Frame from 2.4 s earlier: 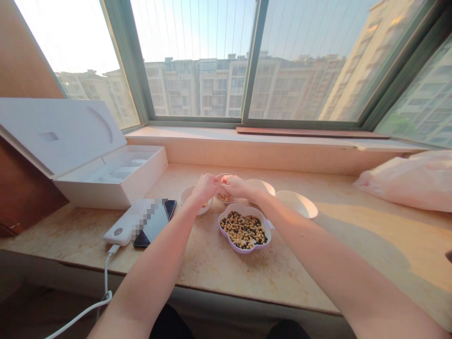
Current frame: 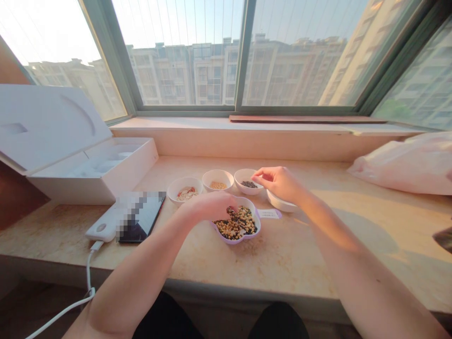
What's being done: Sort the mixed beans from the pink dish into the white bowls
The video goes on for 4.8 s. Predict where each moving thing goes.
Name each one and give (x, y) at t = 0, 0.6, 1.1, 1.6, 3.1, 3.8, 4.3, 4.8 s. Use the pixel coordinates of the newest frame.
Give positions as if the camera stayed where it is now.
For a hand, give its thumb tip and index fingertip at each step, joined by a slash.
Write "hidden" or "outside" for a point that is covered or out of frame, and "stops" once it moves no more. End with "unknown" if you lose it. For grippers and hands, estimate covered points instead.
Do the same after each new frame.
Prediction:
small yellow bean: hidden hidden hidden hidden hidden hidden (236, 209) (236, 197)
left hand: (226, 218)/(233, 224) (230, 217)/(231, 226) (223, 185)/(228, 191) (216, 180)/(222, 178) (221, 181)/(229, 183) (230, 219)/(239, 224) (226, 210)/(237, 218) (231, 198)/(243, 201)
right hand: (251, 178)/(251, 183) (242, 191)/(245, 197) (242, 201)/(240, 205) unknown

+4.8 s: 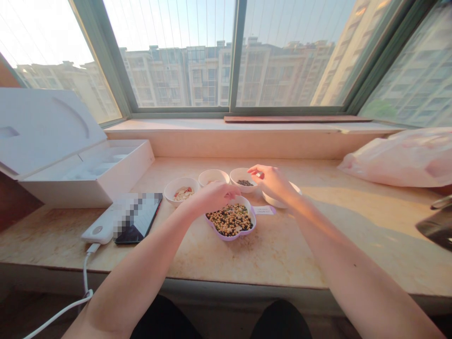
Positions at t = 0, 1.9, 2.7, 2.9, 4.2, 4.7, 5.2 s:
small yellow bean: hidden hidden hidden hidden hidden (231, 204) (215, 178)
left hand: (227, 197)/(239, 199) (220, 186)/(224, 188) (222, 189)/(228, 194) (222, 190)/(229, 195) (227, 218)/(227, 225) (228, 205)/(231, 212) (212, 180)/(220, 179)
right hand: (253, 177)/(247, 175) (228, 212)/(224, 216) (230, 219)/(232, 225) (230, 216)/(227, 222) (250, 177)/(248, 178) (247, 179)/(246, 179) (240, 184)/(239, 186)

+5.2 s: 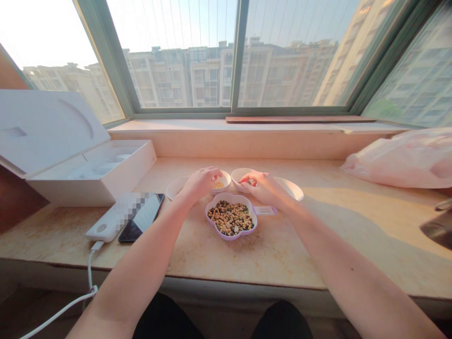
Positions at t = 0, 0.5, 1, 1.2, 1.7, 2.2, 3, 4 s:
left hand: (214, 180)/(221, 179) (213, 181)/(218, 181) (217, 182)/(219, 189) (217, 184)/(219, 190) (218, 185)/(218, 191) (218, 185)/(220, 190) (222, 201)/(229, 207) (225, 214)/(229, 222)
right hand: (241, 184)/(240, 186) (235, 200)/(231, 204) (225, 221)/(224, 218) (227, 218)/(222, 220) (226, 215)/(221, 221) (230, 211)/(220, 215) (245, 179)/(241, 183) (247, 180)/(245, 181)

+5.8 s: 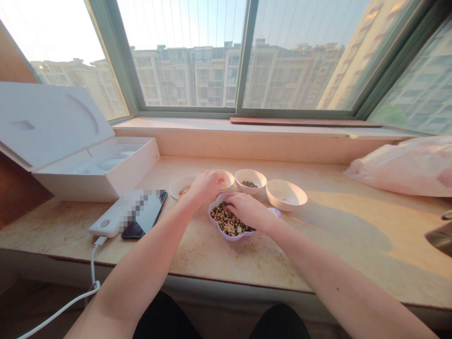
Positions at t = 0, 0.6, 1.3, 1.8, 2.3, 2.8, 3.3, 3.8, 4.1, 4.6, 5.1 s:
small yellow bean: hidden hidden hidden hidden hidden (239, 211) (238, 209) (224, 181) hidden hidden hidden
small green bean: hidden hidden (228, 207) (238, 185) hidden hidden hidden hidden hidden hidden hidden
left hand: (220, 183)/(221, 191) (221, 185)/(222, 191) (222, 186)/(221, 192) (224, 186)/(223, 191) (232, 209)/(241, 214) (233, 212)/(238, 223) (235, 210)/(234, 215) (225, 180)/(222, 188) (218, 182)/(218, 187) (214, 182)/(217, 186) (218, 182)/(218, 189)

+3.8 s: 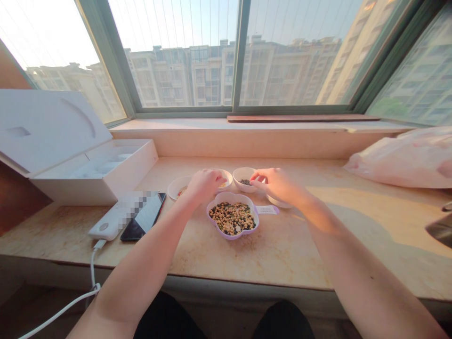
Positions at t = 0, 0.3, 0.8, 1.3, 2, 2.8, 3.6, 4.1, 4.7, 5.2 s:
left hand: (224, 179)/(221, 187) (216, 181)/(217, 186) (212, 181)/(216, 186) (217, 181)/(217, 188) (217, 182)/(220, 187) stops
right hand: (251, 184)/(250, 186) (245, 210)/(236, 212) (239, 222)/(239, 224) (240, 218)/(241, 221) (237, 209)/(229, 214) (241, 208)/(235, 214) (236, 210)/(235, 217) (240, 203)/(236, 209) (234, 212)/(235, 219) (229, 204)/(234, 211)

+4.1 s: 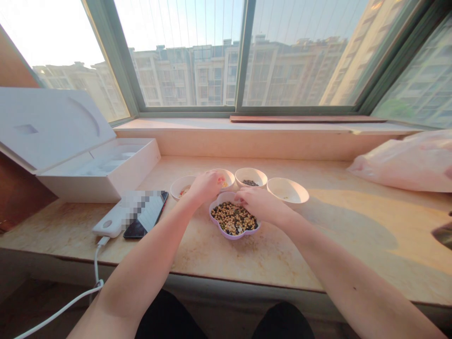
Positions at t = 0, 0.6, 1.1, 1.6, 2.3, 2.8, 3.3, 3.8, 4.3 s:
small yellow bean: hidden hidden hidden hidden hidden (234, 209) (233, 199) (231, 190) (216, 177)
small green bean: hidden hidden (231, 205) (234, 185) (273, 177) hidden hidden hidden hidden
left hand: (222, 184)/(222, 188) (222, 184)/(223, 188) (222, 184)/(223, 188) (223, 181)/(226, 187) (230, 212)/(238, 218) (227, 210)/(232, 219) unknown
right hand: (242, 203)/(238, 210) (235, 212)/(237, 219) (231, 205)/(236, 211) (235, 188)/(229, 184) (278, 181)/(272, 181) (284, 186)/(276, 186) (283, 187)/(277, 187) (277, 180)/(275, 183) (248, 208)/(239, 214)

